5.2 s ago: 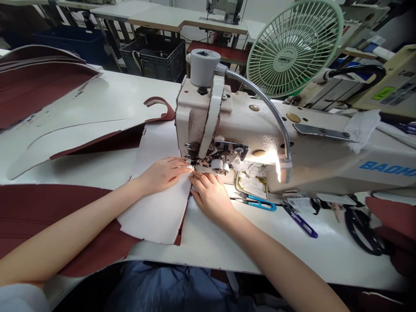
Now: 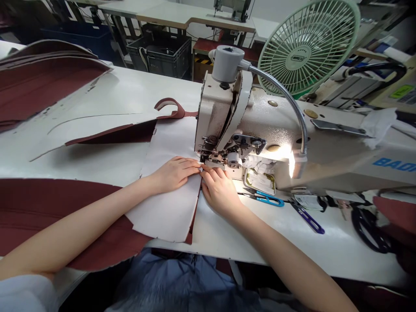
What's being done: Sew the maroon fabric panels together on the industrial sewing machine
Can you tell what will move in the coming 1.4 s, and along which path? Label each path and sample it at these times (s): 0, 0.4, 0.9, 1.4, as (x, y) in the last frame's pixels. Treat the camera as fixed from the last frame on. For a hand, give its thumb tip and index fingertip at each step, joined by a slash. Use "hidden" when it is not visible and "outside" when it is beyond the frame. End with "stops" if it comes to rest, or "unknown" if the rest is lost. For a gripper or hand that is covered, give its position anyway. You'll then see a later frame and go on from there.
maroon fabric panels with white backing: (168, 183) (170, 179) (171, 171) (170, 167)
left hand: (188, 174)/(200, 172) (188, 172)/(200, 171) (189, 164)/(199, 165) (185, 213)/(204, 185)
right hand: (203, 181)/(201, 176) (204, 178)/(202, 174) (205, 177)/(201, 168) (197, 208)/(196, 202)

